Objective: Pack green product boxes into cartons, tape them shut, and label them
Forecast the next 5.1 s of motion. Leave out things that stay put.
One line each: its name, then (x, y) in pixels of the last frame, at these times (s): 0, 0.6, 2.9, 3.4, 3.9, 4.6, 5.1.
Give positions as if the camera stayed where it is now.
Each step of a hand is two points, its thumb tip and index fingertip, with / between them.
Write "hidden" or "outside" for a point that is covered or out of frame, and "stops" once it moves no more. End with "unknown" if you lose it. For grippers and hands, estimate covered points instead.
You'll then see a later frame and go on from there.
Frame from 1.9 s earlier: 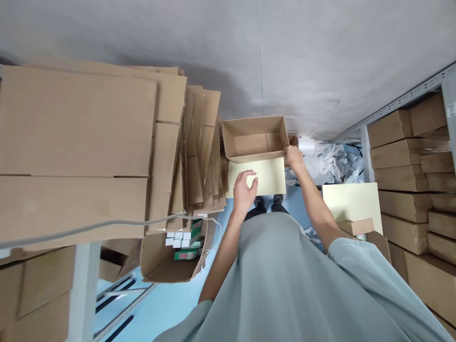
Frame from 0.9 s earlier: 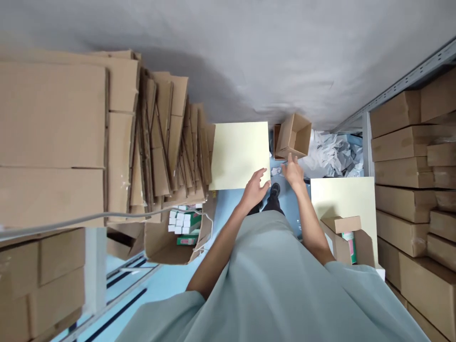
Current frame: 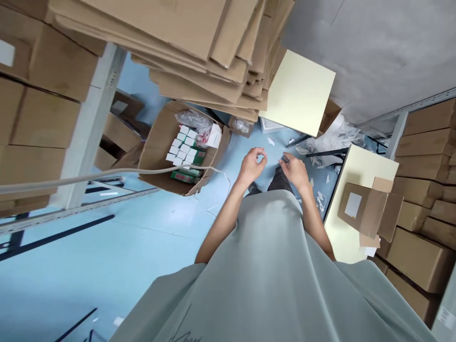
open carton of bubble wrap: (242, 124) (242, 124) (242, 124) (245, 169) (287, 178) (318, 104) (318, 82)
left hand: (263, 160)/(266, 157) (243, 177)/(244, 175) (236, 155)/(236, 157) (236, 178)/(238, 180) unknown
right hand: (281, 162)/(282, 154) (253, 180)/(254, 172) (248, 141)/(251, 141) (255, 177)/(260, 181) (295, 193)/(308, 184) (333, 111)/(336, 100) (316, 76)/(321, 72)

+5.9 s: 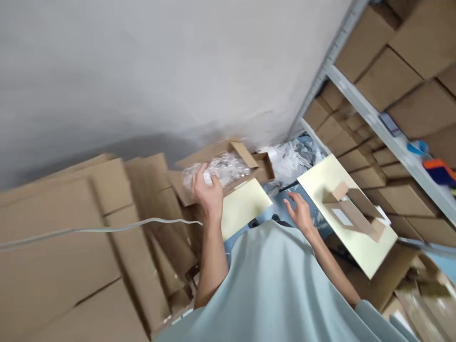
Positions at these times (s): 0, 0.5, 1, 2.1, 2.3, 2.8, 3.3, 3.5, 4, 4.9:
small labeled carton with green product: (354, 211) (354, 211) (354, 207) (246, 204) (240, 206) stops
small wad of bubble wrap: hidden hidden hidden hidden hidden (204, 192) (211, 204) (235, 203) (247, 200) (237, 209)
left hand: (212, 175)/(207, 164) (336, 191)/(335, 192) (337, 189)/(335, 185) (223, 228)/(219, 225) (217, 230)/(213, 226) (206, 205)/(192, 197) (221, 209)/(203, 198) (240, 208)/(231, 196) (245, 207)/(239, 199) (221, 214)/(221, 208)
right hand: (285, 201)/(284, 195) (375, 226)/(373, 223) (378, 227)/(376, 230) (270, 191)/(275, 192) (264, 190)/(270, 191) (202, 195)/(207, 186) (222, 197)/(223, 192) (244, 203)/(247, 195) (252, 193)/(250, 189) (224, 185)/(218, 176)

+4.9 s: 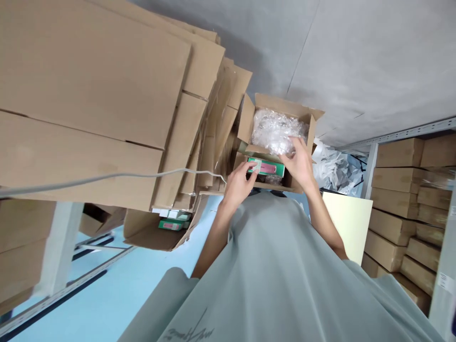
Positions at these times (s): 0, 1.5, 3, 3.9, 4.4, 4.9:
small labeled carton with green product: (266, 172) (266, 172) (269, 176) (268, 175) (313, 217) (345, 256)
piece of bubble wrap: (283, 145) (281, 174) (272, 183) hidden hidden hidden
left hand: (256, 171)/(258, 166) (256, 178)/(258, 174) (260, 190)/(255, 170) (256, 176)/(253, 167) (304, 206)/(304, 199) (342, 236)/(346, 226)
right hand: (280, 152)/(282, 140) (287, 176)/(288, 173) (286, 167)/(288, 161) (288, 179)/(288, 183) (329, 240)/(318, 239) (349, 278)/(336, 271)

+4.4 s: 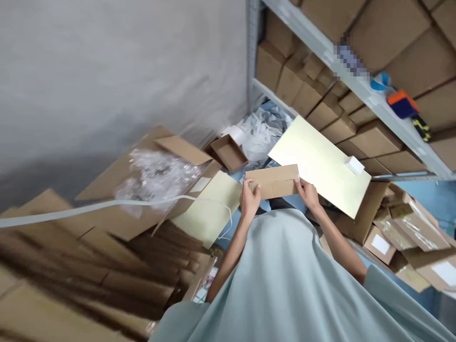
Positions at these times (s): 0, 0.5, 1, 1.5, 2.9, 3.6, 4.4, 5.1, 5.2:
small labeled carton with green product: (271, 181) (321, 166) (325, 160) (325, 158) (328, 155) stops
orange and blue tape dispenser: (403, 105) (403, 105) (403, 105) (403, 105) (394, 105) (355, 153) (359, 155) (353, 153) (354, 149)
left hand: (258, 186)/(254, 181) (307, 158)/(302, 149) (318, 151)/(313, 145) (317, 147)/(310, 146) (395, 119)/(387, 112) (349, 145)/(348, 141) (355, 143)/(348, 147) (324, 138)/(321, 140) (320, 137)/(318, 139)
right hand: (296, 179)/(295, 184) (338, 173)/(330, 179) (335, 168)/(330, 169) (338, 161)/(335, 163) (385, 110)/(394, 109) (341, 163)/(343, 163) (344, 166)/(345, 165) (354, 159)/(355, 163) (355, 153)/(354, 158)

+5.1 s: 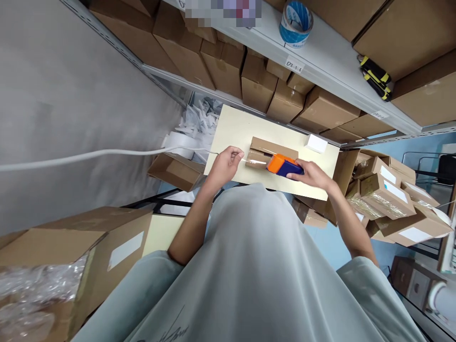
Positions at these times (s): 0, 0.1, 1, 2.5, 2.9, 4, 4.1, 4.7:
small labeled carton with green product: (271, 155) (271, 155) (271, 155) (274, 160) (275, 159) (283, 158) (287, 156) (289, 159)
orange and blue tape dispenser: (284, 166) (283, 162) (273, 158) hidden (316, 167) (311, 173) (313, 168) (343, 48)
left hand: (242, 154)/(243, 155) (240, 150)/(242, 151) (240, 152)/(242, 153) (259, 166)/(253, 144) (260, 166)/(252, 144) (281, 170)/(266, 144) (293, 169)/(279, 141) (324, 72)/(327, 55)
right hand: (286, 175)/(294, 174) (285, 169)/(292, 167) (268, 164)/(278, 163) unknown

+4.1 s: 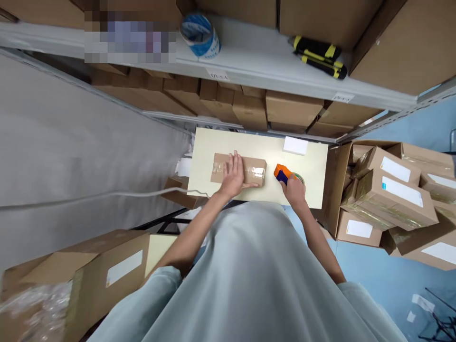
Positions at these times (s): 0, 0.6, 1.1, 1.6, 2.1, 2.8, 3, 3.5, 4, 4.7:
small labeled carton with green product: (239, 170) (225, 176) (223, 173) (236, 173) (236, 173) (250, 182) (251, 180) stops
orange and blue tape dispenser: (286, 176) (251, 33) (255, 50) stops
left hand: (258, 181)/(238, 153) (218, 70)/(219, 50) (219, 162)/(204, 151) (229, 166)/(224, 161) (219, 169)/(217, 161) (232, 170)/(233, 172) (235, 172)/(235, 169) (265, 162)/(264, 150) (288, 159)/(293, 151) (287, 161)/(291, 153)
right hand: (278, 183)/(285, 178) (248, 49)/(262, 46) (242, 158)/(261, 143) (253, 167)/(264, 161) (260, 172)/(271, 166) (272, 169)/(273, 175) (273, 170)/(272, 177) (294, 164)/(292, 162) (304, 154)/(300, 156) (302, 152)/(301, 152)

